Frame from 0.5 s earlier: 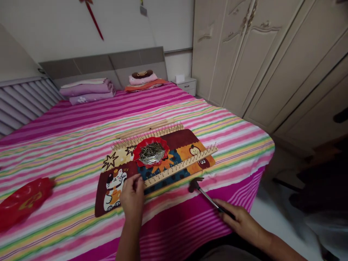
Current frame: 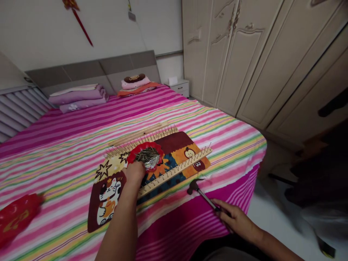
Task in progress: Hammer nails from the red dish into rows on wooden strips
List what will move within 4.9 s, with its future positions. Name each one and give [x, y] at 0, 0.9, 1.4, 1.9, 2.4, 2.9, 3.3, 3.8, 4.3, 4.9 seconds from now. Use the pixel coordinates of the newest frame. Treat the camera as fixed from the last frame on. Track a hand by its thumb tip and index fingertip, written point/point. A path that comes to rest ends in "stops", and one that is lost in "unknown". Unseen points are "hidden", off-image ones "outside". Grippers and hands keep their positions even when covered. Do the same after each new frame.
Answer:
claw hammer with black grip: [207, 199] [208, 200] [207, 200] [207, 200] [172, 205] [162, 205] [153, 201] [191, 210] [209, 200] [208, 197]
steel nail: hidden [128, 188] [132, 196] [135, 195] [136, 196] [137, 195] [136, 196] [135, 196] hidden hidden
left hand: [143, 168]/[145, 169] [129, 192]/[128, 185] [131, 196]/[128, 196] [135, 195]/[133, 195] [135, 198]/[136, 197] [135, 198]/[136, 197] [135, 198]/[136, 198] [135, 198]/[135, 196] [130, 177]/[131, 176] [148, 166]/[145, 166]
right hand: [216, 211]/[208, 200] [215, 212]/[209, 200] [216, 213]/[209, 200] [216, 213]/[210, 200] [185, 221]/[173, 204] [178, 219]/[163, 204] [167, 215]/[153, 201] [207, 223]/[191, 208] [218, 211]/[209, 201] [222, 212]/[211, 203]

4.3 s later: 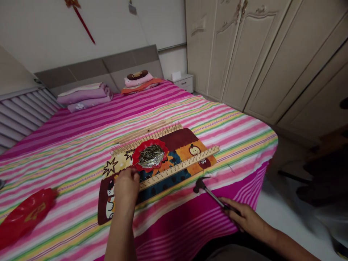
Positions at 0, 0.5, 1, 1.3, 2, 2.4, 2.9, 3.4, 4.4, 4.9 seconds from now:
claw hammer with black grip: [215, 198] [215, 195] [217, 199] [217, 199] [217, 199] [217, 199] [217, 201] [194, 205] [181, 210] [188, 230]
steel nail: [231, 167] hidden hidden hidden [202, 209] [197, 213] [134, 190] [136, 190] [135, 191] hidden
left hand: [136, 174]/[138, 174] [153, 164]/[150, 163] [180, 184]/[178, 180] [184, 196]/[184, 192] [199, 205]/[201, 208] [194, 207]/[195, 211] [134, 190]/[133, 190] [137, 191]/[137, 189] [137, 192]/[139, 190] unknown
right hand: [226, 210]/[216, 199] [230, 210]/[218, 201] [231, 191]/[223, 187] [230, 174]/[227, 176] [208, 216]/[205, 221] [210, 212]/[208, 214] [223, 210]/[218, 208] [203, 218]/[191, 206] [196, 221]/[177, 206] [204, 236]/[191, 229]

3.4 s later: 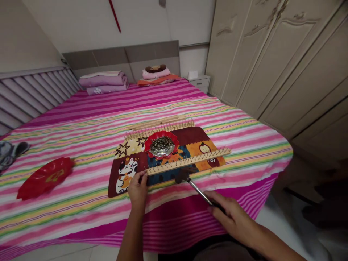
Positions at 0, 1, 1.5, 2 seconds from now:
claw hammer with black grip: [201, 194] [189, 195] [189, 217] hidden
right hand: [209, 206]/[198, 195] [202, 208]/[186, 191] [204, 225]/[192, 217] [218, 197]/[211, 192]

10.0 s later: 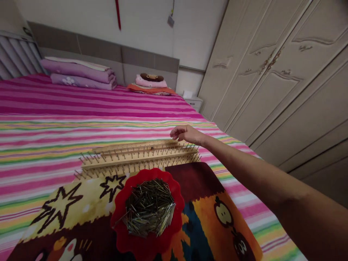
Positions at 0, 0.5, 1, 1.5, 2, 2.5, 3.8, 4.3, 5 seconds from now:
bare wooden strip with rows of holes: [139, 146] [136, 146] [144, 130] outside outside outside outside outside outside
right hand: [178, 139]/[168, 136] [165, 142]/[165, 140] [211, 168]/[200, 160] outside/[218, 247] outside outside outside outside outside

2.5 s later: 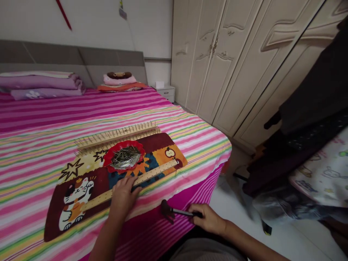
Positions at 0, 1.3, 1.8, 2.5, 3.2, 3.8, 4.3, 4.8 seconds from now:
claw hammer with black grip: [183, 212] [184, 211] [184, 208] [188, 190] [190, 188] [190, 189] [188, 186] [172, 164]
bare wooden strip with rows of holes: [134, 183] [122, 185] [109, 193] [118, 182] stops
steel nail: hidden hidden hidden hidden [134, 157] [153, 165] [156, 166] [157, 166]
left hand: [138, 184]/[137, 177] [127, 184]/[128, 178] [112, 195]/[113, 186] [134, 161]/[134, 163] [135, 156]/[132, 158] [153, 164]/[151, 164] [155, 165]/[154, 166] [155, 166]/[156, 168]
right hand: [193, 219]/[189, 220] [195, 219]/[192, 219] [192, 214]/[193, 217] [192, 197]/[195, 203] [193, 195]/[196, 201] [193, 197]/[196, 199] [192, 192]/[192, 197] [180, 173]/[172, 164]

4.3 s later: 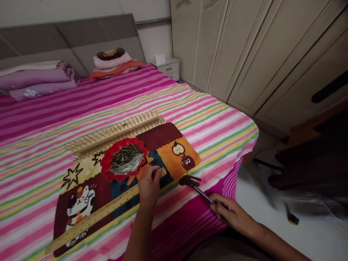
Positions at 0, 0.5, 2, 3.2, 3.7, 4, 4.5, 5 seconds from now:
claw hammer with black grip: [204, 195] [180, 175] [203, 197] [203, 197] [201, 197] [186, 181] [182, 184] [201, 197]
steel nail: hidden hidden [139, 171] [155, 170] [157, 171] [158, 171] [156, 174] hidden
left hand: [160, 169]/[159, 168] [160, 170]/[162, 171] [137, 173]/[138, 175] [154, 171]/[153, 167] [154, 172]/[156, 171] [155, 173]/[157, 173] [156, 173]/[157, 175] [132, 168]/[134, 167]
right hand: [209, 204]/[209, 208] [193, 188]/[180, 173] [210, 204]/[202, 194] [210, 204]/[203, 194] [209, 206]/[201, 195] [196, 193]/[187, 179] [192, 195]/[180, 182] [208, 204]/[200, 195]

